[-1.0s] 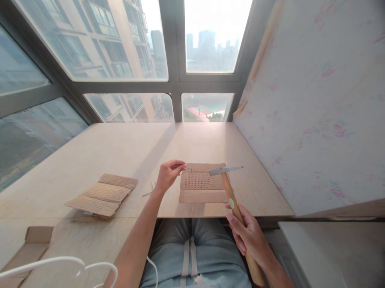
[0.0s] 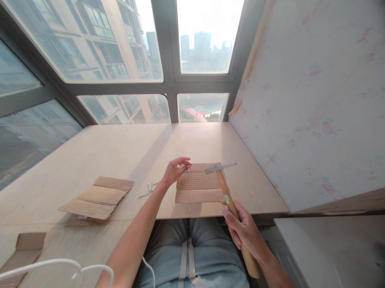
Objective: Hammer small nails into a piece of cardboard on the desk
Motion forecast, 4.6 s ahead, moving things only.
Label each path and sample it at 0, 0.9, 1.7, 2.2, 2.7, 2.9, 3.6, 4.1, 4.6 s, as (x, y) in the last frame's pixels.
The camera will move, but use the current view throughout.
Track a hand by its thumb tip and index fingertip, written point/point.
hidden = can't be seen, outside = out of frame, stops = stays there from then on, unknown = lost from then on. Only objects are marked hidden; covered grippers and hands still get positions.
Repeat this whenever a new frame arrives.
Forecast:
wooden-handled hammer: (227, 195) (221, 192) (220, 189) (216, 183) (212, 175) (211, 174) (211, 176) stops
left hand: (192, 165)/(191, 161) (190, 167)/(191, 160) (191, 167)/(190, 167) (191, 168)/(190, 167) (190, 169)/(190, 168) (190, 169)/(190, 167) (189, 169)/(188, 168) (192, 170)/(190, 164) (192, 170)/(190, 169)
right hand: (224, 209)/(221, 202) (217, 205)/(216, 202) (217, 201)/(216, 196) (213, 196)/(213, 192) (212, 186)/(216, 192) (211, 184)/(216, 189) (211, 185)/(215, 190) (212, 189)/(216, 193) (210, 189)/(214, 193)

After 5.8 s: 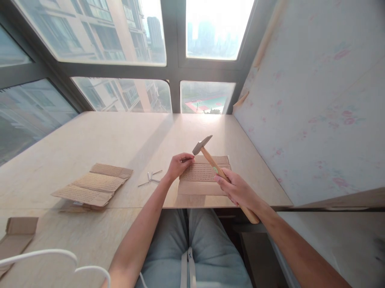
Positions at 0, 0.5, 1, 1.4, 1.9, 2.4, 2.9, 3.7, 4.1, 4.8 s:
left hand: (195, 160)/(194, 159) (195, 161)/(193, 159) (195, 161)/(194, 160) (194, 161)/(193, 161) (194, 162)/(193, 163) (194, 161)/(194, 161) (194, 160)/(195, 161) (185, 164)/(180, 160) (185, 160)/(185, 159) (186, 159)/(186, 159)

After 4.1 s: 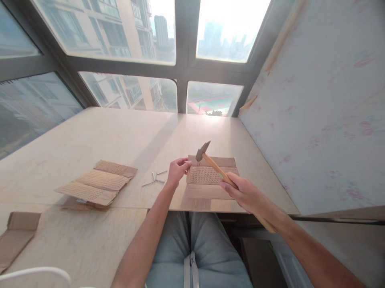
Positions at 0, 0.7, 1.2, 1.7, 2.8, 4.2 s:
wooden-handled hammer: (223, 174) (221, 173) (228, 174) (246, 186) (251, 200) (252, 212)
left hand: (193, 162)/(192, 160) (194, 161)/(193, 161) (192, 160)/(188, 157) (200, 162)/(200, 161) (163, 171)/(160, 167) (150, 175)/(153, 176)
right hand: (222, 183)/(229, 190) (221, 181)/(225, 188) (227, 183)/(231, 191) (243, 197)/(242, 201) (248, 216)/(244, 212) (250, 231)/(243, 224)

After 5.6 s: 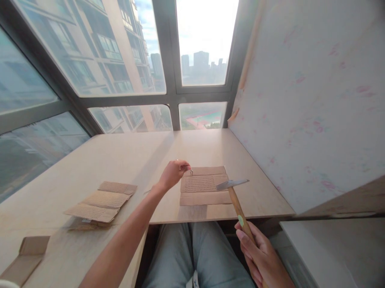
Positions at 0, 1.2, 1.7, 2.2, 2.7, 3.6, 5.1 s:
wooden-handled hammer: (239, 213) (228, 201) (228, 201) (227, 201) (225, 194) (217, 183) (227, 183)
left hand: (189, 168)/(191, 171) (196, 169)/(198, 165) (195, 171)/(197, 166) (196, 171)/(196, 170) stops
right hand: (237, 228)/(233, 227) (225, 215)/(225, 217) (225, 215)/(225, 216) (223, 214)/(224, 216) (222, 208)/(221, 207) (214, 192)/(215, 191) (221, 189)/(224, 194)

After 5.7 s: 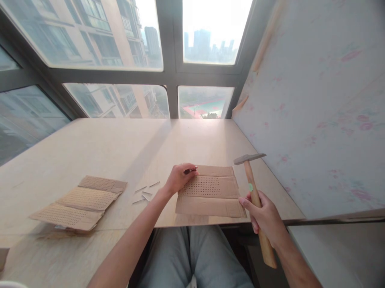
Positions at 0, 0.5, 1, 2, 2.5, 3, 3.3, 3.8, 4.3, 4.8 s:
wooden-handled hammer: (254, 192) (252, 190) (225, 181) (219, 185) (221, 185) (222, 184) (220, 190) (218, 184) (214, 186) (215, 186)
left hand: (198, 172)/(197, 170) (198, 173)/(197, 167) (197, 173)/(196, 168) (198, 173)/(196, 160) (198, 174)/(196, 161) (197, 174)/(196, 162) (197, 173)/(197, 161) (196, 174)/(192, 161) (193, 175)/(190, 169) (194, 174)/(192, 170)
right hand: (240, 197)/(248, 200) (241, 195)/(246, 198) (226, 191)/(233, 205) (221, 195)/(226, 205) (220, 196)/(226, 205) (221, 194)/(227, 205) (220, 198)/(223, 206) (217, 193)/(222, 203) stops

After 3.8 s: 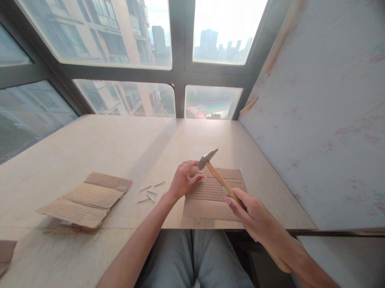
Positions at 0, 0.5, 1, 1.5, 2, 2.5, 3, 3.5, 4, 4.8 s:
wooden-handled hammer: (227, 188) (223, 190) (224, 190) (223, 189) (245, 194) (267, 218) (265, 246) (269, 260) (267, 257) (264, 242)
small metal nail: hidden hidden hidden hidden hidden hidden hidden (138, 201) (143, 195) (205, 170)
left hand: (204, 176)/(200, 163) (200, 176)/(196, 171) (201, 176)/(199, 171) (201, 175)/(199, 174) (185, 173)/(184, 166) (146, 207)/(146, 195) (137, 203)/(139, 204) (134, 206)/(135, 206) (141, 200)/(140, 200) (208, 166)/(205, 166)
right hand: (227, 197)/(232, 208) (224, 199)/(228, 207) (224, 198)/(229, 206) (224, 198)/(229, 207) (246, 208)/(252, 224) (269, 240)/(262, 241) (269, 276)/(258, 266) outside outside (270, 270)/(262, 278)

